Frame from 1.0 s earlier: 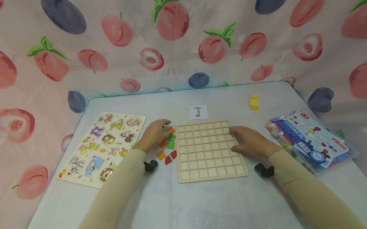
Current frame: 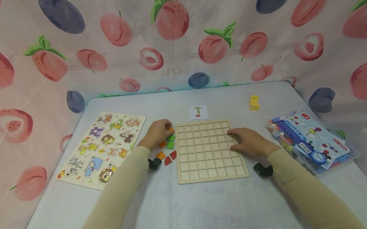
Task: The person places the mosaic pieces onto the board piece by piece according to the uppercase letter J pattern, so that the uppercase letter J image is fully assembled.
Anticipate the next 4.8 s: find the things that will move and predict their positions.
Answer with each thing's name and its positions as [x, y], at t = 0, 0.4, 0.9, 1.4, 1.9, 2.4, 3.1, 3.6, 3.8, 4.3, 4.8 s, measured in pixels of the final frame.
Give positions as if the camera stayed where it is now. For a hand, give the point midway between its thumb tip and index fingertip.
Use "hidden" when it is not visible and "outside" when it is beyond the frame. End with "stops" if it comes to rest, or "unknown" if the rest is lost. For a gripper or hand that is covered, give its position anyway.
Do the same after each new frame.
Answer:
orange square tile: [171, 130] [171, 129] [175, 129] [183, 130] [190, 132] [193, 133] [195, 133] stops
left hand: [174, 129] [174, 128] [179, 128] [186, 130] [193, 131] [197, 132] stops

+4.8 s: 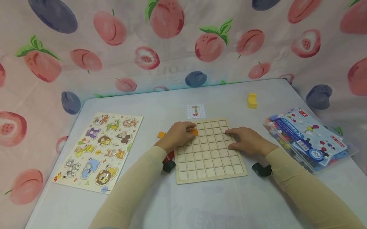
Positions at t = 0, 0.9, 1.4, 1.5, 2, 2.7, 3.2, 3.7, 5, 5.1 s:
green square tile: [169, 138] [169, 138] [169, 138] [169, 138] [169, 137] [169, 135] [169, 133] [174, 131] [192, 131] [193, 132]
left hand: [197, 131] [171, 133] [168, 136] [168, 136] [170, 136] [170, 134] [170, 132] [175, 130] [193, 130] [193, 130]

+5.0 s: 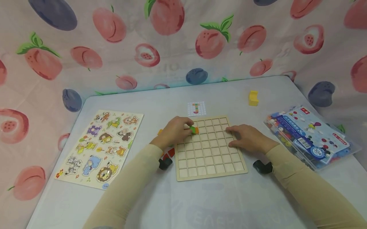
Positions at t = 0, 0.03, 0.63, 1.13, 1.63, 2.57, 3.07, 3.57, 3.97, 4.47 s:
green square tile: [193, 129] [193, 130] [197, 130] [199, 130] [200, 130] stops
left hand: [194, 128] [194, 128] [198, 129] [199, 128] [201, 128] [203, 128] [203, 128] [202, 127] [195, 125] [186, 125]

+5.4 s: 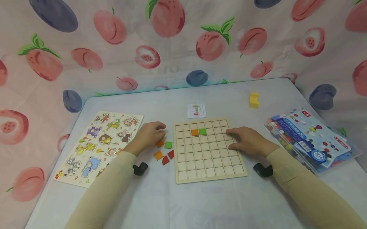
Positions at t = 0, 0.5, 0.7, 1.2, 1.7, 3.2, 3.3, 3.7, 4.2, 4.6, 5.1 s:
orange square tile: [161, 132] [162, 134] [162, 134] [162, 134] [162, 134] [167, 131] [169, 131] [173, 130] [180, 131] [186, 131] [193, 132]
left hand: [167, 130] [164, 133] [163, 133] [162, 134] [162, 134] [167, 131] [168, 131] [173, 130] [180, 131] [186, 130] [192, 130]

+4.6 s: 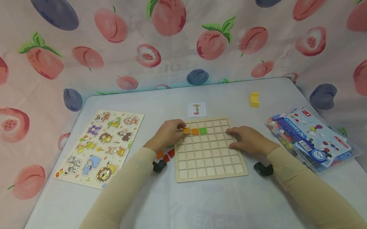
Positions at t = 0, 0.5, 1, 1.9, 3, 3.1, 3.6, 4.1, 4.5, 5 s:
orange square tile: [187, 130] [194, 131] [199, 130] [206, 131] [210, 130] stops
left hand: [186, 130] [193, 129] [199, 129] [206, 129] [210, 127] stops

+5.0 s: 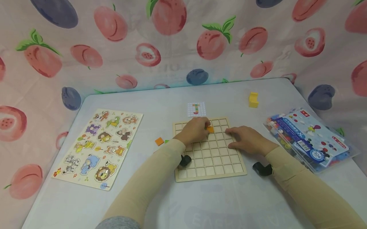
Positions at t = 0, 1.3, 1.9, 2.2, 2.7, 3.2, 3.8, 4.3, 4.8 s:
left hand: [210, 128] [183, 130] [172, 132] [166, 135] [161, 137] stops

